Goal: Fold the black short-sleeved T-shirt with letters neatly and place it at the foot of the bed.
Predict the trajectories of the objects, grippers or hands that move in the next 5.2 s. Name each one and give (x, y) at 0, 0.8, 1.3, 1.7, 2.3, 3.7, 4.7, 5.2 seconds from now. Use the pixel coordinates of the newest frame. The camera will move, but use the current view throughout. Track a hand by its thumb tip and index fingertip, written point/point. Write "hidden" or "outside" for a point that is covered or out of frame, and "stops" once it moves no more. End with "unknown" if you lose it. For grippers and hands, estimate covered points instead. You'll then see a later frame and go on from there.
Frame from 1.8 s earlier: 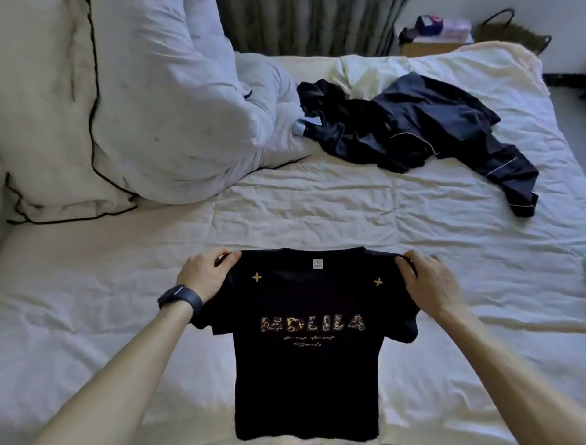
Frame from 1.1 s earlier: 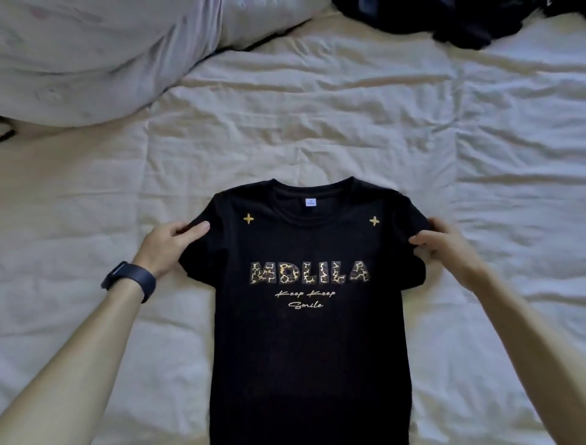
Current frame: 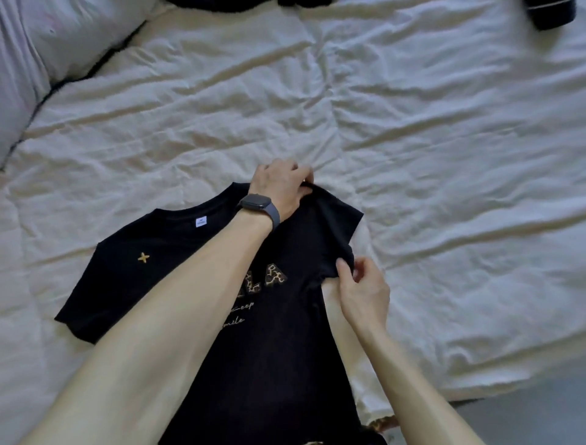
black short-sleeved T-shirt with letters: (252, 335) (241, 326) (226, 338) (208, 342) (235, 324) (235, 324) (243, 331) (246, 332)
left hand: (308, 183)/(307, 177) (299, 274)/(292, 238) (100, 329)/(89, 338) (88, 335)/(95, 343) (186, 285)/(168, 251) outside/(172, 431) (336, 208)/(335, 190) (340, 203)/(346, 200)
right hand: (344, 258)/(349, 276) (350, 216)/(367, 212) (100, 301)/(85, 273) (59, 289)/(63, 277) (245, 240)/(258, 203) (334, 434)/(350, 396) (336, 263)/(339, 266) (347, 263)/(354, 264)

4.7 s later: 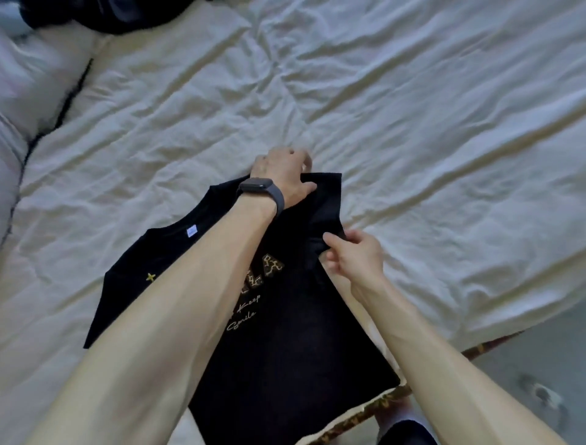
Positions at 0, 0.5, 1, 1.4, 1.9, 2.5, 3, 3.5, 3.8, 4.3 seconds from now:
black short-sleeved T-shirt with letters: (256, 321) (256, 321) (245, 332) (247, 332) (249, 328) (249, 333) (246, 330) (253, 322) stops
left hand: (314, 180)/(309, 163) (312, 173)/(317, 168) (212, 241)/(211, 223) (256, 195)/(239, 207) (271, 187)/(249, 190) (272, 212)/(252, 191) (252, 232)/(235, 205) (263, 225)/(255, 188) (257, 261)/(228, 235) (199, 336)/(161, 327)
right hand: (327, 233)/(332, 236) (336, 230)/(343, 229) (291, 294)/(300, 285) (296, 252)/(301, 260) (303, 245)/(301, 260) (289, 257)/(295, 268) (290, 270)/(308, 298) (294, 269)/(301, 230) (263, 252)/(260, 216) (225, 270)/(220, 230)

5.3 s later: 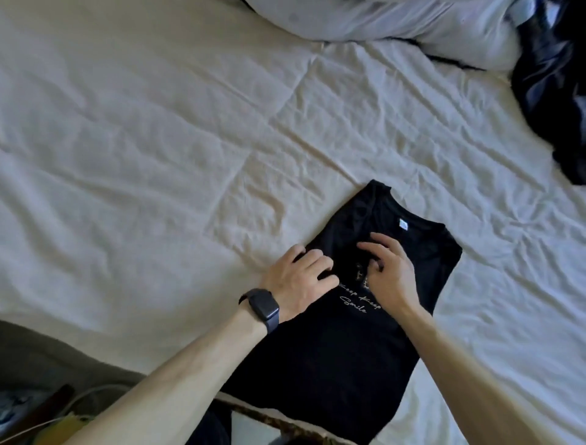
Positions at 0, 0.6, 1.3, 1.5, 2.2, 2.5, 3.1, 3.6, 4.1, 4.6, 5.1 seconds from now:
black short-sleeved T-shirt with letters: (348, 317) (349, 312) (347, 310) (347, 310) (350, 313) (354, 335) (322, 429) (344, 379) (344, 330) (350, 319) (351, 320)
left hand: (305, 278)/(331, 276) (315, 245)/(303, 238) (361, 270)/(377, 235) (348, 278)/(364, 248) (240, 383)/(234, 391) (224, 407)/(227, 421) outside (289, 336)/(284, 343) (306, 247)/(288, 260) (305, 231)/(290, 248) (298, 300)/(279, 302)
right hand: (377, 265)/(359, 247) (351, 179)/(356, 182) (390, 303)/(414, 284) (388, 303)/(409, 282) (366, 437)/(366, 441) outside outside (450, 417)/(438, 413) (450, 323)/(440, 325) (462, 314)/(446, 322) (428, 371)/(424, 374)

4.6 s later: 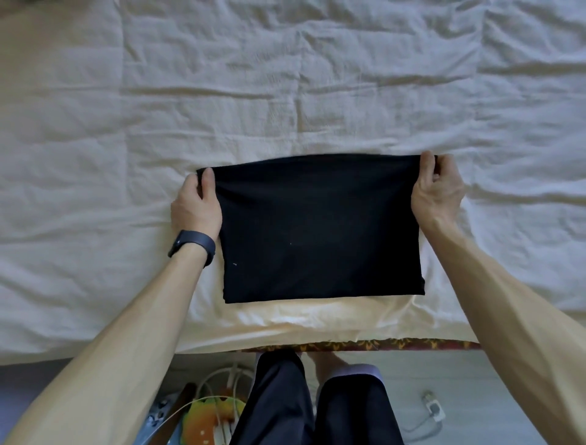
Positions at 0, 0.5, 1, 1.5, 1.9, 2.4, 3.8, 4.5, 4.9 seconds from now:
black short-sleeved T-shirt with letters: (320, 228) (318, 228) (318, 229) (319, 235) (319, 235) (319, 235) (294, 232) (282, 233) (281, 234)
left hand: (205, 171)/(206, 195) (234, 236)/(226, 246) (226, 287)/(224, 288) (231, 277)/(211, 264) (278, 224)/(272, 191) (383, 281)/(373, 242) (320, 299)/(314, 287) (227, 294)/(224, 289) (226, 294)/(218, 290)
right hand: (429, 154)/(421, 174) (410, 234)/(417, 239) (427, 289)/(421, 300) (422, 286)/(431, 275) (360, 210)/(372, 177) (412, 261)/(414, 227) (357, 193)/(356, 191) (206, 195)/(226, 183) (295, 267)/(317, 252)

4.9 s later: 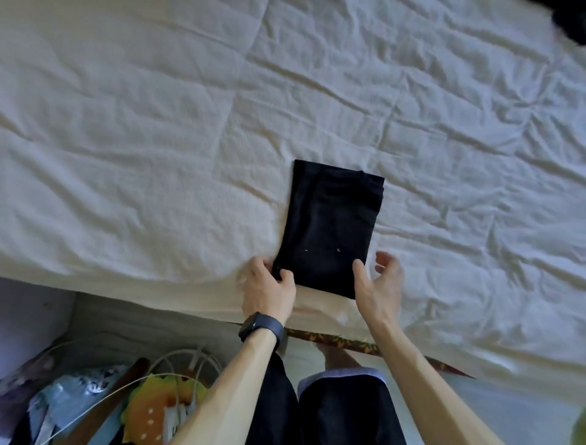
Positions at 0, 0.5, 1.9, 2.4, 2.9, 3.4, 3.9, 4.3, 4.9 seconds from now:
black short-sleeved T-shirt with letters: (330, 229) (323, 228) (411, 330) outside hidden hidden outside outside outside
left hand: (282, 266)/(271, 262) (284, 266)/(281, 273) (436, 310)/(439, 294) unknown
right hand: (358, 259)/(374, 252) (357, 281)/(351, 288) (468, 392)/(471, 390) outside unknown

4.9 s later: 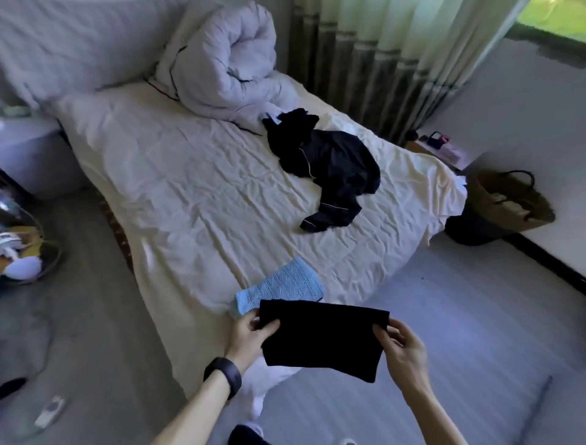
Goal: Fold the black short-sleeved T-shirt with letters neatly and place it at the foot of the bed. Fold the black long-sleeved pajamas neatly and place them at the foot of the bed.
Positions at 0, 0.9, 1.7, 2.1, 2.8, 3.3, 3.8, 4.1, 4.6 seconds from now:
black short-sleeved T-shirt with letters: (322, 336) (285, 296) (280, 303) stops
left hand: (277, 325)/(275, 318) (250, 296)/(248, 297) (278, 296)/(263, 282) (282, 312)/(264, 292) (250, 287)/(245, 285) (115, 284)/(120, 259) outside outside outside
right hand: (377, 328)/(375, 322) (306, 258)/(305, 258) (286, 284)/(282, 270) (285, 293)/(280, 277) (299, 261)/(292, 262) (278, 276)/(263, 255) (31, 264)/(28, 225) outside (14, 138)/(51, 125)

